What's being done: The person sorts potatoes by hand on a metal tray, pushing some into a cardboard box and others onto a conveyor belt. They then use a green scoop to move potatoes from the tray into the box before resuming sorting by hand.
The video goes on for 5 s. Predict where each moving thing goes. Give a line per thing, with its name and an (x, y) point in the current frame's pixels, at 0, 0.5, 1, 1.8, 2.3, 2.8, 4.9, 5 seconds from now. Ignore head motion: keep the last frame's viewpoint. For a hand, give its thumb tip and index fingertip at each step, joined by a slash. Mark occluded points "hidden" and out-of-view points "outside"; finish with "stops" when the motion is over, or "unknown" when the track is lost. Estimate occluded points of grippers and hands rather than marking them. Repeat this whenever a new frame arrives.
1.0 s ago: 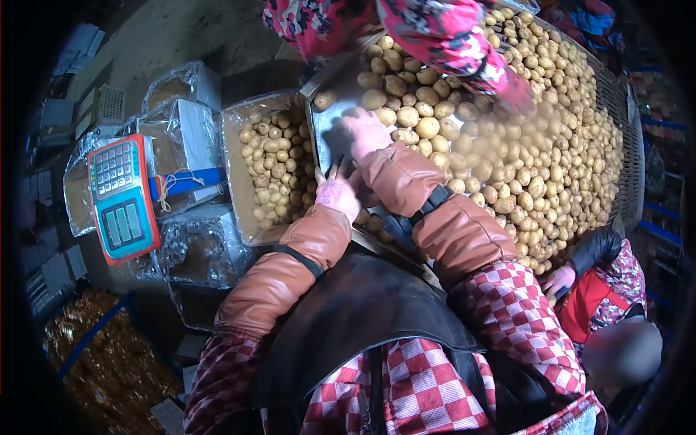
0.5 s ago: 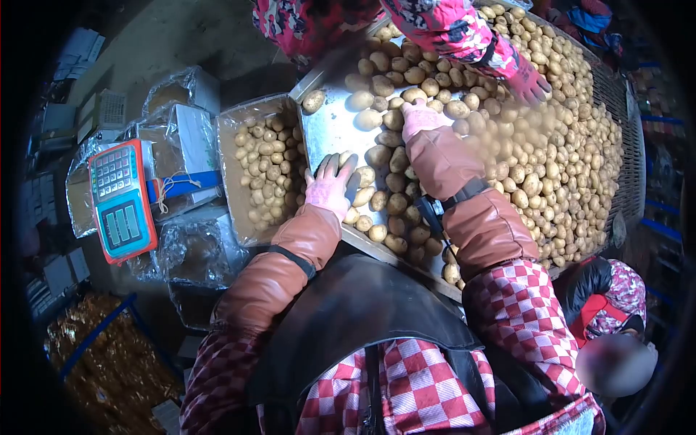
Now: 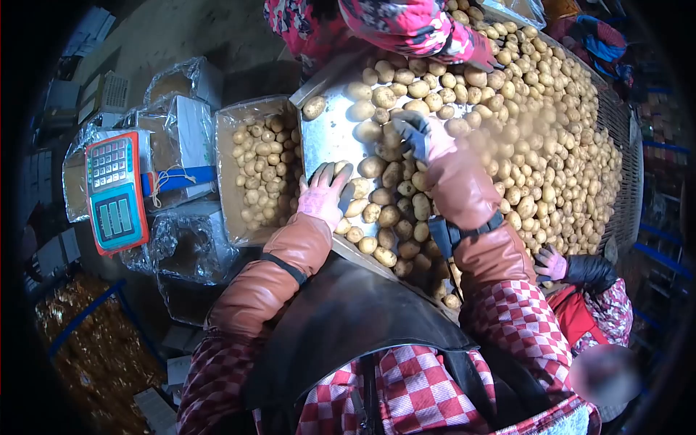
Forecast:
yellow potato: hidden (430, 105) (432, 127) hidden hidden hidden hidden hidden
left hand: (336, 203)/(351, 167) (334, 204)/(350, 166) (335, 202)/(351, 166) (338, 196)/(349, 163) (337, 201)/(349, 165) (342, 197)/(350, 165) (425, 194)/(417, 195) (414, 204)/(406, 211)
right hand: (398, 127)/(396, 116) (430, 100)/(436, 86) (435, 124)/(424, 107) (457, 153)/(469, 132) (417, 169)/(419, 151) (390, 164)/(404, 151) (505, 360)/(512, 348) (503, 334)/(507, 321)

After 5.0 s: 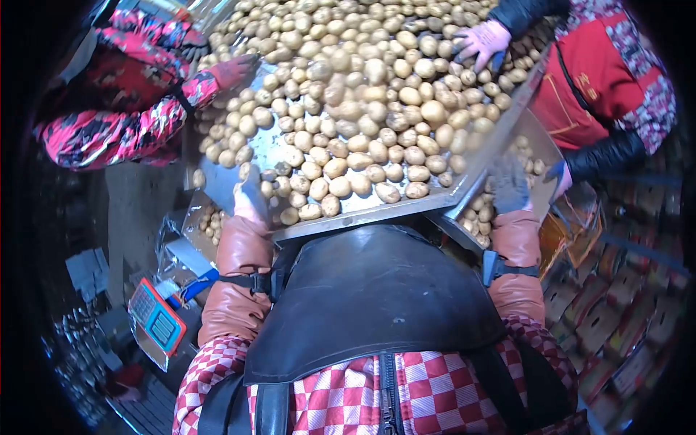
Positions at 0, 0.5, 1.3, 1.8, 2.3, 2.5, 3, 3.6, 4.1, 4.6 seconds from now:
handful of yellow potatoes: hidden hidden hidden hidden hidden hidden hidden (386, 175) (387, 171) (254, 231)
small yellow potato: hidden hidden hidden (345, 118) (285, 153) (270, 173) (215, 216) hidden hidden hidden
oval yellow potato: hidden hidden hidden hidden hidden hidden hidden (303, 173) (295, 183) (217, 256)
left hand: (253, 168)/(267, 175) (250, 196)/(249, 190) (321, 115)/(322, 109) (354, 126)/(351, 120) (293, 154)/(299, 157) (286, 167)/(291, 165) (216, 202)/(207, 199) (274, 208)/(270, 198) (305, 196)/(294, 188) (232, 255)/(219, 243)
right hand: (524, 172)/(518, 155) (377, 120)/(367, 105) (458, 171)/(465, 159) (456, 146)/(457, 136) (416, 130)/(426, 121) (417, 132)/(426, 124) (389, 178)/(367, 166) (387, 166)/(376, 156) (392, 169)/(378, 151) (278, 246)/(275, 219)

